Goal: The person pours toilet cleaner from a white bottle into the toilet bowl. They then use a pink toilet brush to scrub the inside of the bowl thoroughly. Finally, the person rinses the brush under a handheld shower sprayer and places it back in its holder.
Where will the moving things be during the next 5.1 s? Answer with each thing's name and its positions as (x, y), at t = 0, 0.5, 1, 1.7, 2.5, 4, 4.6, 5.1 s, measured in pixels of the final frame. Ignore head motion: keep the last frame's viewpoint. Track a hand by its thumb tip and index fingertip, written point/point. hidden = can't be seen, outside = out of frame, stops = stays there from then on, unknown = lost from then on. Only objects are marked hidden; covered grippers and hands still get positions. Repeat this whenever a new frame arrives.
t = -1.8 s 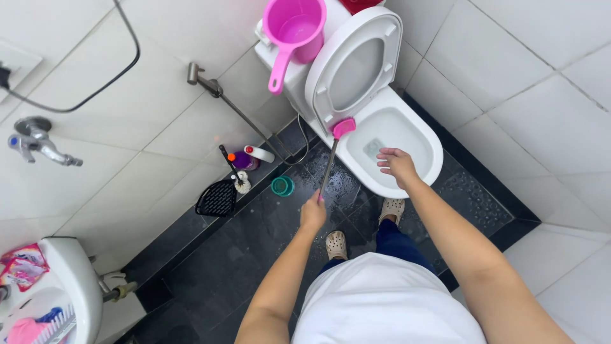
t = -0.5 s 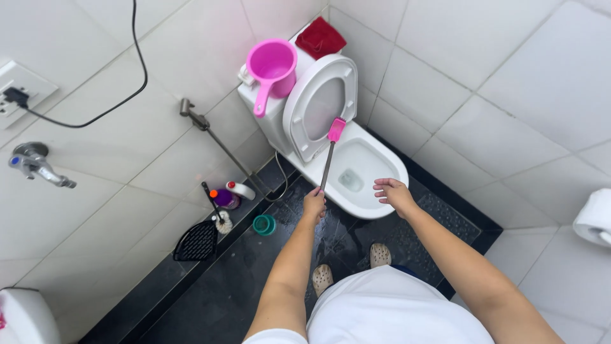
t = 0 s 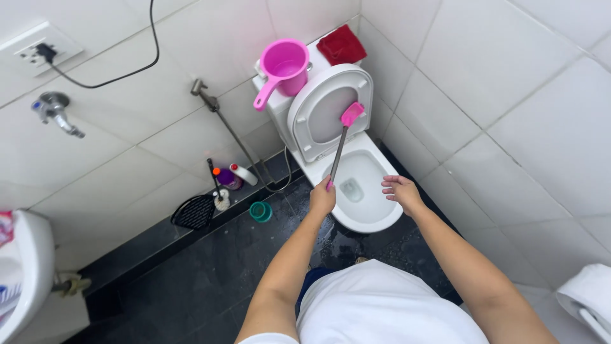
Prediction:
pink toilet brush with metal handle: (342, 141) (361, 125) (356, 140) (294, 171) (322, 170) (365, 173) (379, 193) (376, 208)
left hand: (332, 185)/(328, 176) (351, 185)/(346, 175) (348, 198)/(342, 186) (284, 238)/(280, 224) (303, 207)/(303, 199) (347, 210)/(347, 200) (354, 228)/(355, 219) (340, 231)/(345, 222)
right hand: (392, 184)/(384, 179) (388, 188)/(381, 184) (382, 203)/(375, 199) (334, 213)/(329, 208) (332, 228)/(328, 224) (375, 228)/(370, 223) (389, 235)/(385, 228) (391, 245)/(388, 239)

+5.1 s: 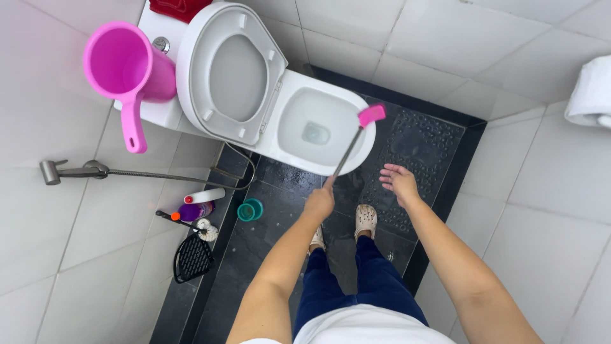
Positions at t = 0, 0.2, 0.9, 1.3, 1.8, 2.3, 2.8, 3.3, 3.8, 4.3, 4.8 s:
pink toilet brush with metal handle: (354, 141) (338, 164) (299, 176) (321, 163) (312, 120) (329, 115) (300, 138) (322, 137) (306, 125) (299, 130) (297, 139)
left hand: (331, 189)/(331, 175) (310, 206)/(312, 194) (272, 204)/(274, 197) (308, 195)/(308, 189) (324, 153)/(323, 151) (338, 151)/(339, 151) (317, 171)/(309, 167) (301, 152)/(302, 156) (298, 137)/(297, 139) (292, 140)/(291, 142) (286, 161)/(284, 167)
right hand: (391, 171)/(385, 165) (373, 181)/(368, 175) (343, 198)/(339, 191) (343, 190)/(339, 184) (368, 158)/(361, 156) (368, 146)/(360, 144) (370, 146)/(362, 144) (370, 150)/(363, 149) (348, 151)/(342, 147) (336, 152)/(332, 150) (338, 148)/(333, 146)

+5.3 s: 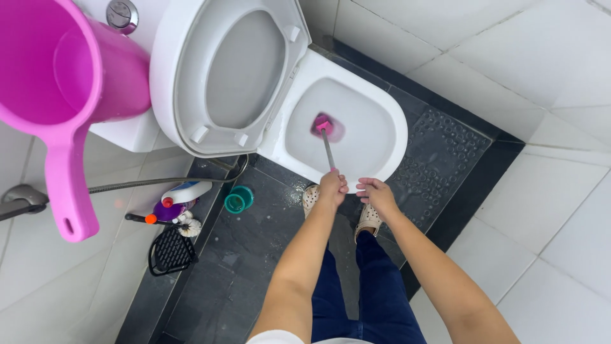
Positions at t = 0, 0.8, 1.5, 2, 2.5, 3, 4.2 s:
pink toilet brush with metal handle: (327, 142) (329, 144) (325, 149) (350, 149) (347, 129) (345, 123) (284, 197)
left hand: (337, 169)/(338, 171) (322, 176)/(320, 170) (309, 182)/(309, 176) (354, 193)/(350, 185) (354, 173)/(354, 167) (353, 167)/(353, 160) (257, 258)/(256, 245)
right hand: (367, 184)/(360, 179) (370, 193)/(364, 188) (380, 198)/(373, 193) (396, 201)/(388, 195) (411, 205)/(403, 199) (430, 208)/(421, 200) (352, 241)/(345, 230)

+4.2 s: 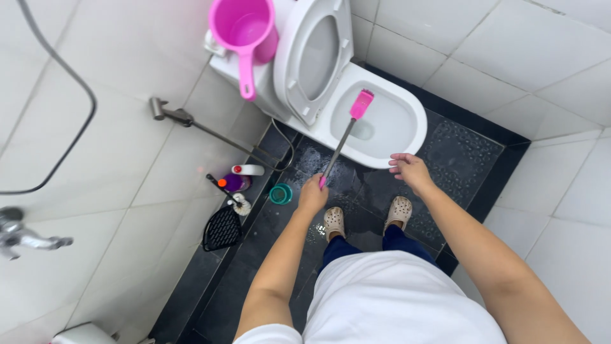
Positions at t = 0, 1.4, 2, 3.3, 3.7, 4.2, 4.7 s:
pink toilet brush with metal handle: (347, 134) (305, 162) (326, 133) (350, 103) (395, 94) (384, 111) (397, 167)
left hand: (324, 184)/(323, 175) (300, 216)/(296, 194) (329, 193)/(322, 175) (347, 165)/(340, 143) (380, 147)/(380, 130) (372, 160)/(369, 146) (360, 198)/(362, 187)
right hand: (398, 160)/(392, 156) (361, 172)/(356, 168) (382, 144)/(376, 143) (408, 128)/(400, 127) (419, 141)/(412, 139) (431, 162)/(425, 158) (436, 191)/(432, 185)

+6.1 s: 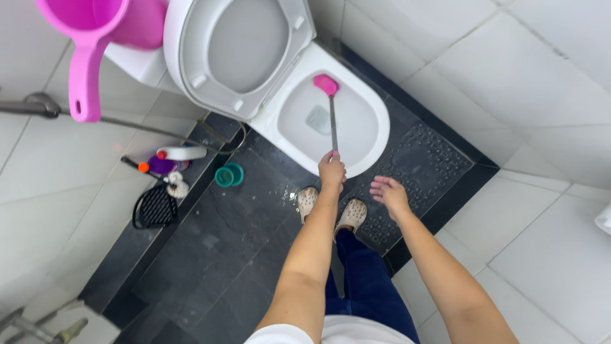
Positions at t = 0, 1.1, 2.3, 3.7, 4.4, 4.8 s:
pink toilet brush with metal handle: (332, 113) (302, 119) (309, 127) (310, 126) (309, 118) (310, 115)
left hand: (337, 152)/(337, 151) (298, 144)/(298, 146) (313, 156)/(313, 153) (310, 142)/(309, 142) (317, 147)/(311, 143) (301, 154)/(297, 147)
right hand: (383, 181)/(376, 175) (346, 170)/(340, 165) (344, 172)/(339, 167) (350, 179)/(345, 175) (354, 186)/(348, 180) (355, 183)/(349, 179)

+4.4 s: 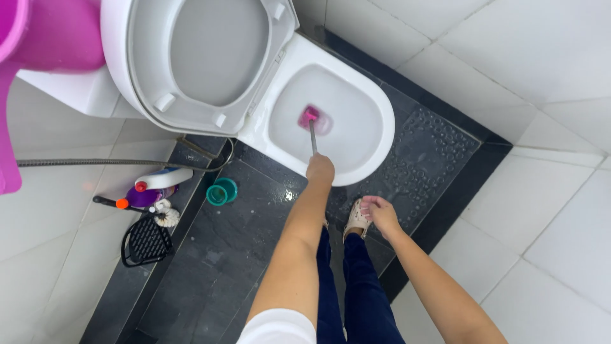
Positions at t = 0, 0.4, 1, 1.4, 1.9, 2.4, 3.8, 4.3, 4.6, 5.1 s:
pink toilet brush with metal handle: (312, 130) (315, 131) (316, 119) (336, 182) (317, 170) (302, 121) (388, 124) (302, 145) (260, 182) (268, 235)
left hand: (324, 162)/(317, 157) (309, 177)/(303, 168) (310, 159)/(311, 159) (300, 202)/(303, 200) (293, 196)/(295, 187) (292, 164)/(289, 158) (364, 185)/(364, 169) (297, 201)/(296, 188) (255, 238)/(252, 219) (257, 284)/(259, 270)
right hand: (370, 205)/(363, 198) (372, 204)/(365, 199) (388, 210)/(381, 202) (384, 217)/(378, 207) (362, 216)/(355, 209) (345, 199)/(339, 193) (445, 141)/(432, 135) (434, 153)/(419, 145) (397, 174)/(385, 164) (335, 263)/(332, 252)

